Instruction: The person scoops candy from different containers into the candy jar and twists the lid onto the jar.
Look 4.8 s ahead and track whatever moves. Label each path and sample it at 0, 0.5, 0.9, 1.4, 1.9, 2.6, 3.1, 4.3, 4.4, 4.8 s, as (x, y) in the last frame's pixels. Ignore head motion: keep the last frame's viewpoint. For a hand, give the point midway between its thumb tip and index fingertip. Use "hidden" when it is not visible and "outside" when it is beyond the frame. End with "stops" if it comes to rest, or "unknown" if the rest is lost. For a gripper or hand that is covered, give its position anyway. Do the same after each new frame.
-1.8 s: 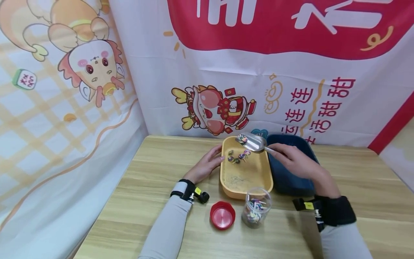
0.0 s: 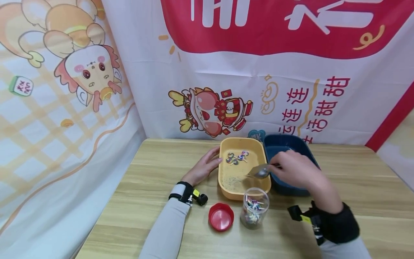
metal scoop: (261, 172) (251, 157) (243, 155) (255, 163) (238, 156) (242, 156) (238, 153) (289, 155) (294, 171) (294, 191)
bunch of colorful lollipops: (234, 158) (234, 158) (231, 154) (231, 157) (231, 151) (235, 151) (228, 150) (288, 160) (294, 177) (278, 195)
right hand: (264, 171) (256, 163) (248, 162) (258, 163) (244, 165) (246, 166) (244, 160) (305, 161) (309, 171) (306, 189)

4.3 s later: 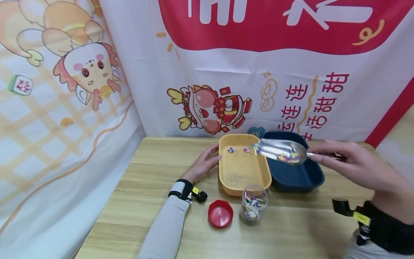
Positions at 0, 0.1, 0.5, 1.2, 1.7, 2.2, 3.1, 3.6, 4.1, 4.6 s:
metal scoop: (288, 153) (293, 168) (292, 186) (254, 161) (242, 150) (241, 152) (237, 153) (234, 151) (235, 151) (255, 148)
bunch of colorful lollipops: (287, 158) (292, 174) (277, 193) hidden hidden hidden hidden hidden hidden hidden
pair of purple and pink swirl lollipops: (239, 150) (239, 150) (239, 150) (239, 150) (234, 148) (227, 152) (228, 148) (226, 147) (225, 149) (239, 146)
right hand: (303, 158) (308, 168) (305, 186) (262, 163) (250, 159) (250, 159) (245, 164) (243, 160) (246, 160) (271, 153)

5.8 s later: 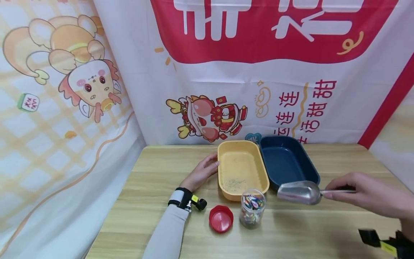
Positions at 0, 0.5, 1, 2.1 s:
metal scoop: (304, 193) (293, 218) stops
left hand: (215, 158) (220, 216) (227, 223) unknown
right hand: (317, 195) (307, 216) (305, 197) unknown

